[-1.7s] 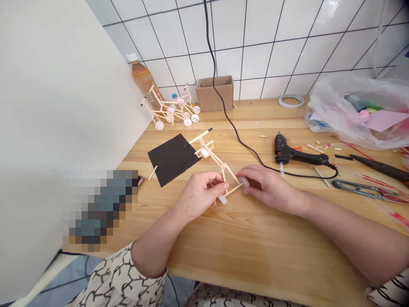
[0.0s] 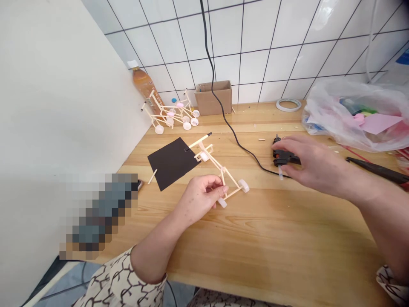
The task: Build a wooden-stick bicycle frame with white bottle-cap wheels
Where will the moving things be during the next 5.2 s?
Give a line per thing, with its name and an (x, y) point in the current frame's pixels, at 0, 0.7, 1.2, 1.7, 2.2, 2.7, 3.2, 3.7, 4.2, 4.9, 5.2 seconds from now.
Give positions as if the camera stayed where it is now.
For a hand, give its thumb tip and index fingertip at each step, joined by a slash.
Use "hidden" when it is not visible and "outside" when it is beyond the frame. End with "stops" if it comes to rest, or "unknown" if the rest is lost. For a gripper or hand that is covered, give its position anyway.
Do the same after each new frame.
black hot glue gun: (287, 156) (287, 154) (304, 151) (301, 203) (279, 228) (275, 225) (275, 223) (275, 223) (274, 222) (270, 233) (267, 234)
right hand: (283, 164)/(271, 152) (297, 161)/(288, 153) (301, 162)/(306, 161) (306, 204)/(289, 195) (301, 221)/(277, 219) (297, 217)/(280, 225) (295, 217)/(283, 227) (296, 217)/(283, 225) (296, 216)/(285, 227) (291, 226)/(273, 232) (286, 228)/(267, 232)

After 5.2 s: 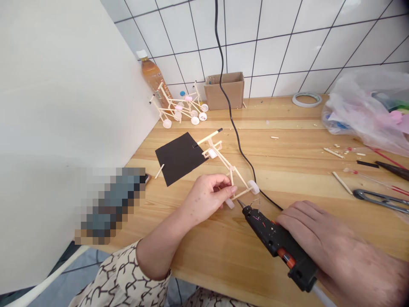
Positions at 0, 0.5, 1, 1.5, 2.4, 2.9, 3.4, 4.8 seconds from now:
right hand: (302, 238)/(278, 240) (296, 232)/(278, 242) (294, 230)/(280, 243) (291, 233)/(279, 244) (292, 230)/(283, 246) (290, 234)/(278, 242) (291, 232)/(276, 240) (292, 230)/(285, 245)

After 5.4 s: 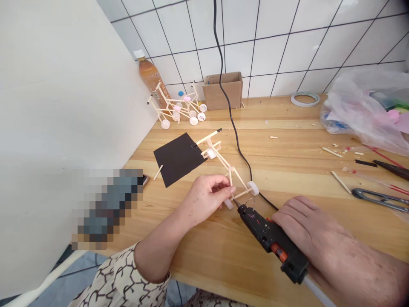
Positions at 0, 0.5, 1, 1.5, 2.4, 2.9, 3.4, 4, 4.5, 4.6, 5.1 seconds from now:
black hot glue gun: (273, 240) (273, 238) (274, 235) (291, 226) (290, 132) stops
right hand: (290, 231)/(283, 246) (290, 229)/(284, 246) (291, 229)/(285, 243) (303, 223)/(292, 227) (292, 141)/(299, 134) (276, 148)/(276, 139) (255, 194)/(246, 185) stops

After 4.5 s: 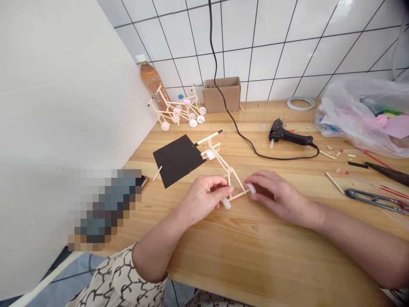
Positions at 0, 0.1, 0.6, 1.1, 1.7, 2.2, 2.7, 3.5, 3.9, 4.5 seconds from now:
left hand: (235, 188)/(231, 198) (236, 189)/(232, 198) (236, 190)/(231, 196) (234, 176)/(226, 175) (243, 181)/(245, 188) (241, 186)/(241, 190) (238, 185)/(239, 192) (235, 186)/(238, 194) (236, 186)/(238, 193) (237, 174)/(244, 174)

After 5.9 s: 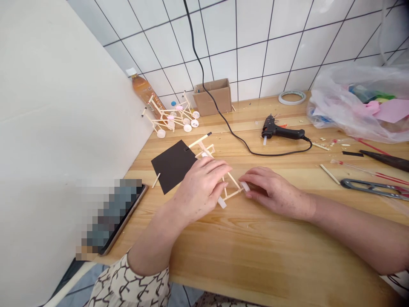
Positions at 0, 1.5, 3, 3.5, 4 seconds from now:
left hand: (225, 179)/(234, 171) (224, 178)/(233, 170) (190, 161)/(191, 161) (191, 167)/(191, 162) (185, 166)/(187, 163)
right hand: (247, 193)/(239, 185) (247, 195)/(238, 185) (257, 172)/(255, 173) stops

